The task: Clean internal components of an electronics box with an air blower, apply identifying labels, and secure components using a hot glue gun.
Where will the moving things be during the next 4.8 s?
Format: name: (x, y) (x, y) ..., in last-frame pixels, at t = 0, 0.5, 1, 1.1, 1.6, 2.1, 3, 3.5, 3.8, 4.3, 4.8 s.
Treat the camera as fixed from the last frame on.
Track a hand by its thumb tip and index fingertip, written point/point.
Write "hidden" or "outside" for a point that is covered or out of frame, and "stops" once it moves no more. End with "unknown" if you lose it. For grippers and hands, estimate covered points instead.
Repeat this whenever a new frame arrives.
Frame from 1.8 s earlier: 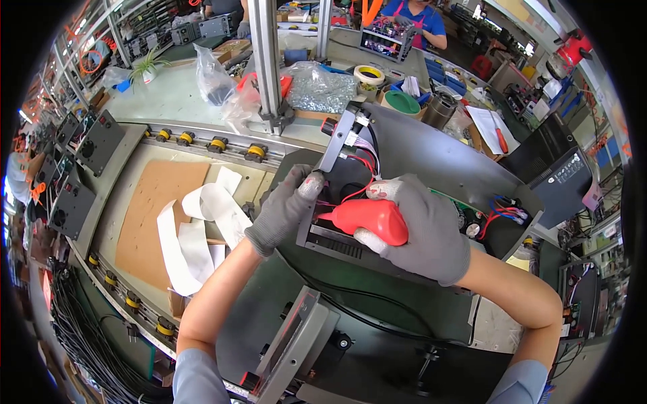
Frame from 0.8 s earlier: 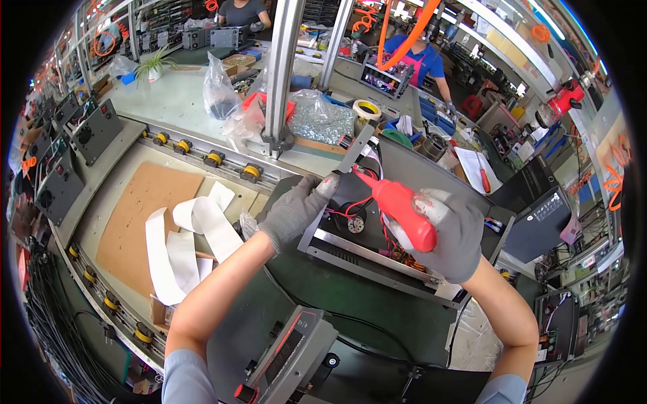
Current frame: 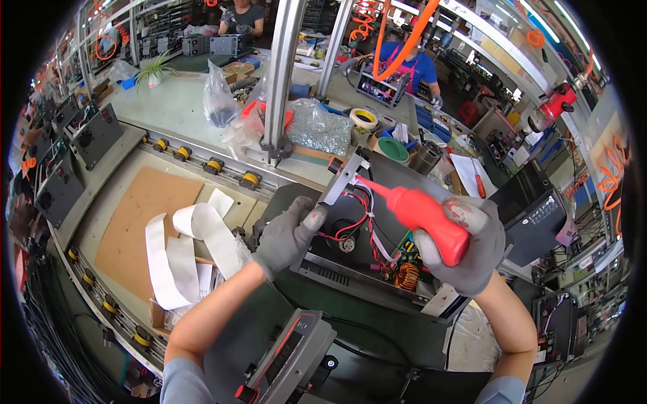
red squeeze bottle with nozzle: (425, 217) (415, 225) (451, 205) (440, 209) (432, 217) (421, 242) (391, 242) (409, 282) (424, 276) (426, 256) (425, 247)
open gray electronics box: (389, 234) (389, 237) (391, 245) (390, 247) (384, 259) (370, 275) (365, 293) (375, 259) (372, 258) (364, 284) (423, 301)
left hand: (321, 215)/(309, 206) (321, 217)/(308, 208) (316, 231)/(306, 214) (314, 235)/(304, 215) (308, 263)/(294, 229) (289, 285)/(284, 239) (275, 279)/(269, 270) (283, 285)/(278, 251) (278, 285)/(280, 249) (283, 284)/(281, 246) (274, 336)/(265, 275)
right hand: (422, 230)/(451, 203) (408, 240)/(439, 214) (445, 218)/(482, 188) (435, 224)/(473, 191) (433, 230)/(460, 189) (415, 255)/(441, 218) (376, 251)/(398, 216) (395, 297)/(424, 260) (414, 294)/(449, 254) (414, 271)/(450, 232) (419, 255)/(446, 216)

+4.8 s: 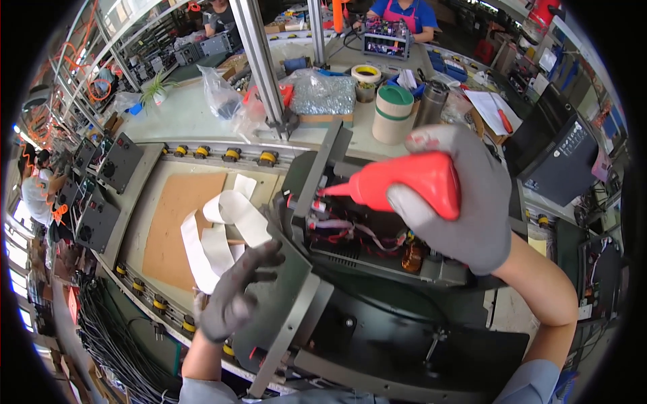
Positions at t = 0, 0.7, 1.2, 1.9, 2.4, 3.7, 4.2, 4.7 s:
red squeeze bottle with nozzle: (402, 182) (411, 373) (374, 360) hidden outside outside (385, 399) outside
open gray electronics box: (384, 345) (382, 399) (389, 400) (421, 365) (417, 365) (410, 330) (412, 330) (416, 336)
left hand: (272, 294)/(273, 240) outside outside (339, 372)/(324, 314) (338, 381)/(325, 321) (309, 383)/(308, 333) (310, 382)/(307, 337) (312, 377)/(311, 336)
right hand: (402, 193)/(417, 142) (416, 378)/(440, 339) (376, 363)/(395, 334) unknown

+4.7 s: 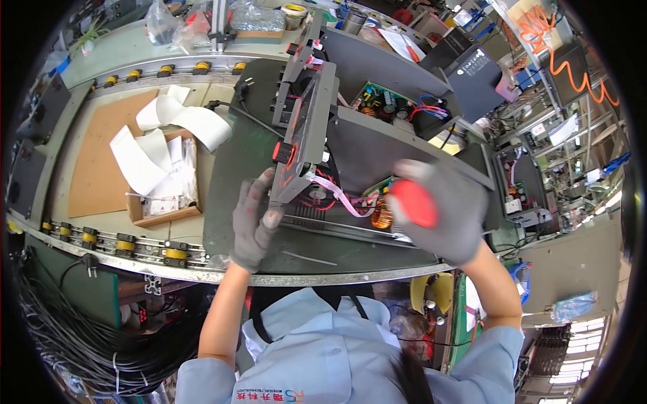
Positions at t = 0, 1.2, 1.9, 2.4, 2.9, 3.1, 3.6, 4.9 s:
red squeeze bottle with nozzle: (411, 203) (407, 187) (398, 182) (416, 181) (412, 191) (466, 225) (431, 225) (452, 205)
open gray electronics box: (369, 177) (374, 154) (376, 150) (379, 154) (377, 153) (368, 184) (360, 193) (379, 187)
left hand: (286, 211)/(272, 173) (278, 170)/(269, 149) (284, 171)/(268, 149) (286, 176)/(271, 149) (284, 183)/(264, 153) (273, 222)/(252, 182) (269, 241)/(249, 205) (323, 214)/(284, 173)
right hand: (401, 202)/(405, 167) (385, 204)/(453, 183) (375, 195)/(440, 173) (391, 202)/(464, 178) (394, 220)/(460, 196) (475, 251)/(507, 219) (421, 250)/(460, 204) (447, 223)/(484, 181)

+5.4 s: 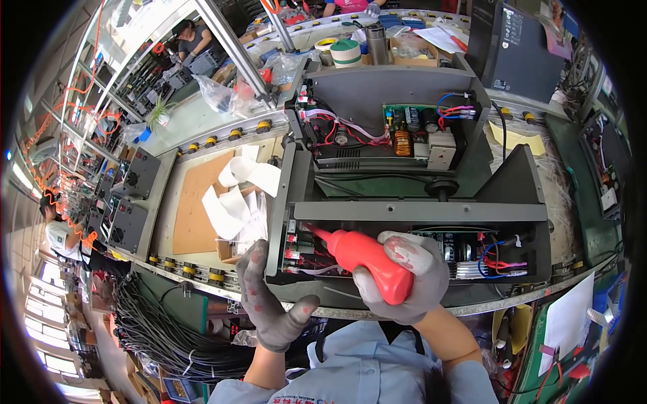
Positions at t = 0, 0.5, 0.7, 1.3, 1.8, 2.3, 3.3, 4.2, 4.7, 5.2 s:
red squeeze bottle with nozzle: (367, 260) (367, 258) (444, 285) hidden (575, 313) stops
open gray electronics box: (392, 121) (392, 121) (392, 121) (392, 121) (392, 121) (392, 121) (392, 112) (537, 153) (531, 169) (537, 176)
open gray electronics box: (409, 230) (409, 229) (411, 233) (380, 227) (412, 235) (418, 237) (360, 189) (442, 158) (455, 144) (470, 152)
dark green conveyor pallet: (389, 188) (389, 188) (389, 188) (389, 188) (389, 188) (389, 188) (447, 193) (396, 218) (416, 237) (470, 234)
left hand: (323, 306)/(257, 247) (317, 316)/(255, 252) (315, 321)/(249, 258) (251, 255)/(250, 242) (254, 266)/(267, 240) (285, 263)/(287, 249) (295, 218)/(311, 209) (394, 121)/(399, 121) (391, 153)/(395, 158) (389, 151)/(388, 150)
right hand: (350, 272)/(385, 242) (355, 273)/(388, 232) (449, 306)/(495, 269) unknown

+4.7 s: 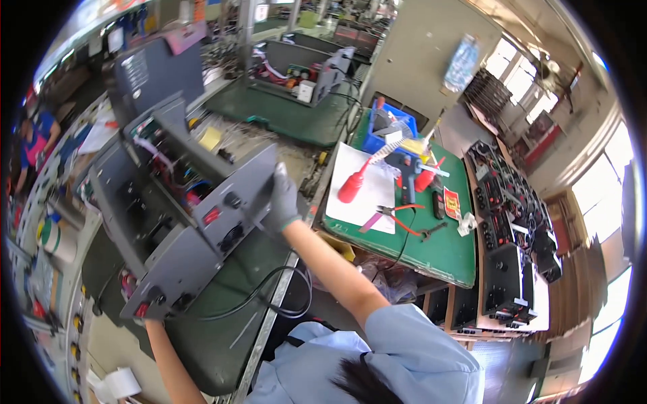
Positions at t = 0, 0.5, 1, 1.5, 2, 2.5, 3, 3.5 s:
open gray electronics box: (202, 177) (213, 166) stops
dark green conveyor pallet: (207, 303) (227, 256) (227, 256) (227, 256) (175, 294) (165, 275) (208, 273) (208, 273)
left hand: (130, 284)/(136, 281) (131, 280)/(131, 278) (127, 276)/(124, 273) (145, 354)/(130, 354) (191, 365)/(186, 360) outside unknown
right hand: (276, 167)/(265, 172) (376, 241)/(363, 243) (454, 228)/(448, 228) (415, 226)/(411, 216) (180, 364)/(174, 366) (186, 323)/(173, 309) (184, 324)/(172, 312) (182, 333)/(169, 322)

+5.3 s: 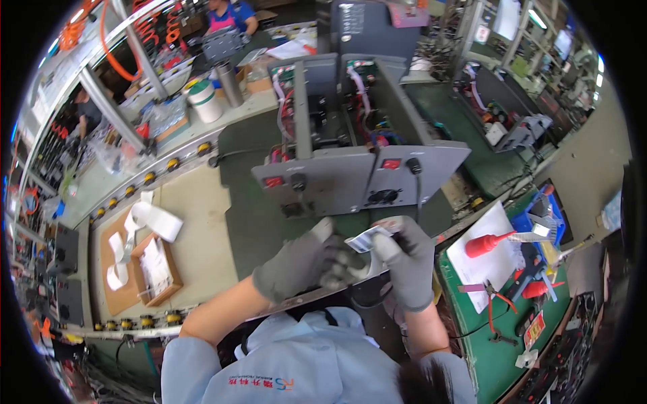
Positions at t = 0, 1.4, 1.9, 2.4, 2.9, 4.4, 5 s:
short curled strip of labels: (366, 242) (395, 216) (392, 207) (334, 220) (379, 188) (366, 201) (291, 212)
left hand: (342, 232)/(359, 252) (420, 214)/(418, 198) (422, 207)/(417, 195) (351, 209)/(340, 189) (375, 132)/(380, 122) (385, 143)/(383, 128) (254, 211)/(256, 202)
right hand: (376, 235)/(375, 232) (429, 211)/(428, 195) (435, 199)/(427, 195) (358, 204)/(352, 200) (406, 164)/(395, 167) (415, 180)/(394, 185) (266, 204)/(267, 196)

